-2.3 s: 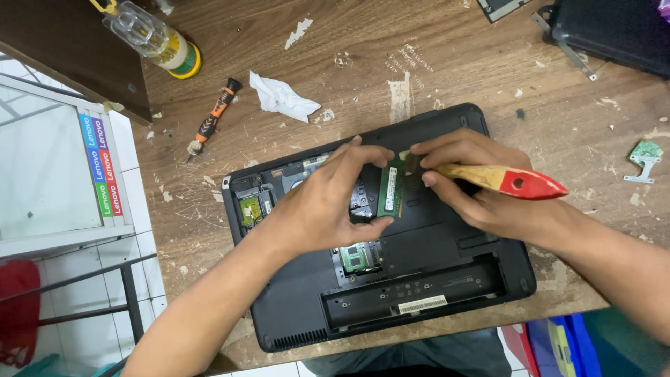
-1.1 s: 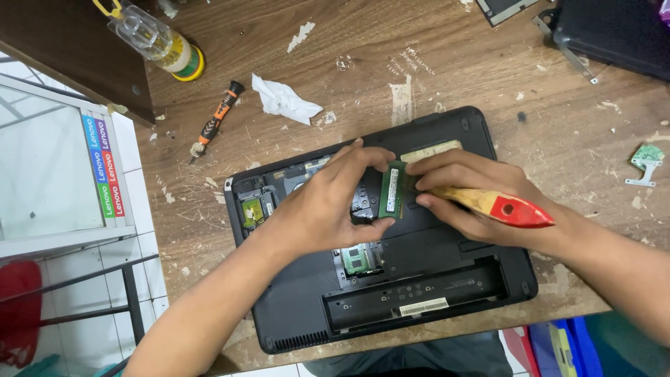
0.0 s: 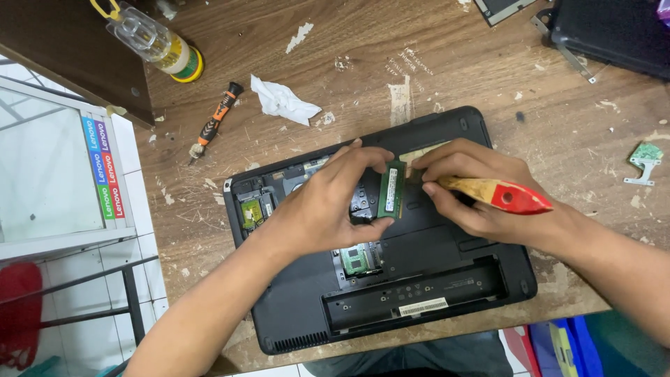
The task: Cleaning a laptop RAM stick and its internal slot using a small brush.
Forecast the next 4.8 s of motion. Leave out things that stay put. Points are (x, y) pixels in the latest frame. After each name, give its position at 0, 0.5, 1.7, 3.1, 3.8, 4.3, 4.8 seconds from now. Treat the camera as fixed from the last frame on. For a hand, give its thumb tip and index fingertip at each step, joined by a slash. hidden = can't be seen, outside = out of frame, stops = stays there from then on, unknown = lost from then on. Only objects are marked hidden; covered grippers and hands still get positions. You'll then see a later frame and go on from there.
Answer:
wooden brush with red-tipped handle: (479, 190) (487, 194) (475, 210) (491, 192) (500, 184) (500, 186) (484, 181)
right hand: (425, 188)/(425, 182) (421, 198)/(420, 185) (424, 215)/(420, 207) (443, 200)/(436, 191) (450, 194)/(442, 188) (433, 204)/(425, 188) (423, 191)/(422, 175)

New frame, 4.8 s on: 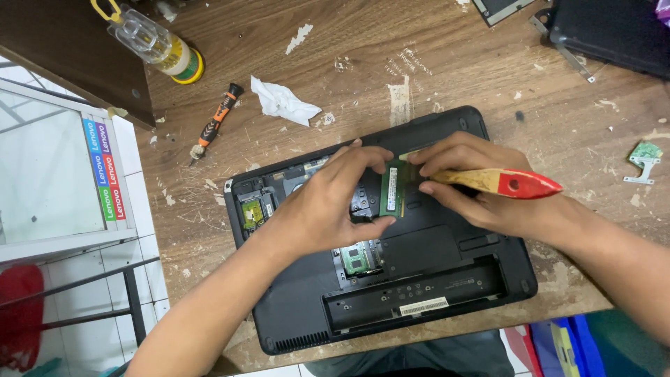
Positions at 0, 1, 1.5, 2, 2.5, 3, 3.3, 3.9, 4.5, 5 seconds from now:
wooden brush with red-tipped handle: (484, 180) (486, 178) (482, 182) (481, 190) (481, 198) (479, 208) (476, 214) (485, 211) (482, 220) (481, 196)
right hand: (423, 191)/(421, 175) (428, 183)/(427, 173) (426, 195)/(423, 182) (425, 204)/(419, 192) (424, 216)/(421, 204) (425, 220)/(422, 209) (422, 228)/(419, 219) (427, 222)/(426, 214) (418, 230)/(413, 213) (419, 208)/(418, 192)

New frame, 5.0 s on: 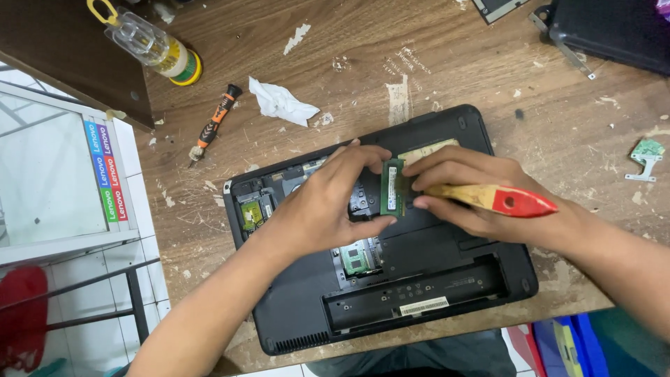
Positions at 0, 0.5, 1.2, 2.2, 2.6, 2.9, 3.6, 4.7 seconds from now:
wooden brush with red-tipped handle: (481, 196) (481, 182) (493, 174) (510, 176) (496, 194) (515, 222) (495, 200) (516, 180)
left hand: (396, 225)/(382, 170) (396, 225)/(381, 172) (396, 227)/(384, 170) (396, 218)/(368, 178) (393, 211)/(366, 172) (393, 212)/(370, 176) (395, 208)/(373, 176) (396, 213)/(371, 186)
right hand: (418, 208)/(417, 191) (424, 179)/(420, 166) (426, 166)/(427, 156) (437, 166)/(441, 154) (430, 188)/(429, 173) (436, 219)/(433, 193) (427, 192)/(429, 173) (439, 164)/(448, 152)

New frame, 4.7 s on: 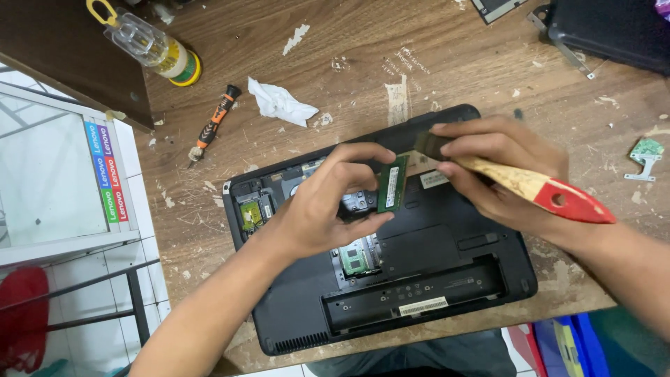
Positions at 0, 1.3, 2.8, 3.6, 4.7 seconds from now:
green RAM stick: (393, 184) (387, 177) (385, 174) (395, 181) (411, 176)
wooden brush with red-tipped handle: (514, 180) (493, 226) (499, 245) (477, 222) (504, 193)
left hand: (394, 213)/(369, 186) (390, 206)/(366, 179) (393, 204)/(362, 178) (396, 220)/(362, 185) (400, 227)/(391, 150)
right hand: (438, 164)/(446, 152) (422, 218)/(420, 192) (426, 233)/(429, 214) (429, 200)/(423, 189) (425, 186)/(428, 189)

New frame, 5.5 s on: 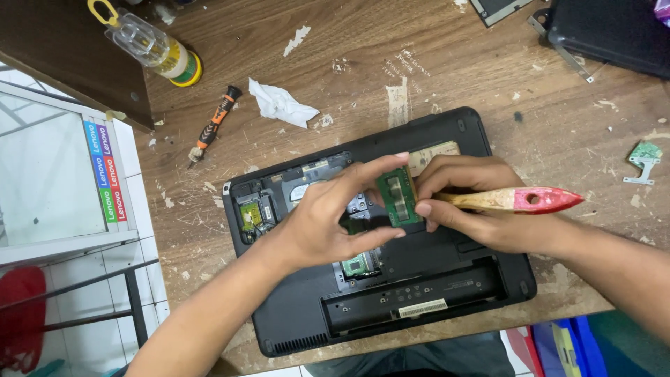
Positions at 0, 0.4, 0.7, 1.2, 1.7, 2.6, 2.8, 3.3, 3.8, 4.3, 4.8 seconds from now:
green RAM stick: (399, 196) (395, 193) (376, 170) (378, 176) (379, 181) (382, 183) (380, 182) (381, 183) (382, 187) stops
wooden brush with red-tipped handle: (494, 200) (494, 201) (491, 197) (502, 208) (482, 225) (492, 219) (490, 207) (488, 214) (497, 210) (493, 219) (488, 204)
left hand: (403, 235)/(396, 159) (397, 221)/(402, 159) (380, 201)/(381, 134) (377, 211)/(388, 140) (379, 218)/(389, 143) (382, 220)/(391, 147) (382, 219)/(390, 145) (377, 220)/(391, 146) (375, 222)/(395, 152) (380, 226)/(399, 156) (380, 227)/(398, 155)
right hand: (417, 211)/(416, 213) (416, 207)/(416, 209) (421, 201)/(418, 196) (435, 205)/(436, 203) (430, 215)/(422, 206) (434, 213)/(432, 190) (432, 200)/(436, 180) (431, 204)/(441, 188) (439, 200)/(455, 180) (432, 216)/(439, 201) (429, 199)/(430, 190)

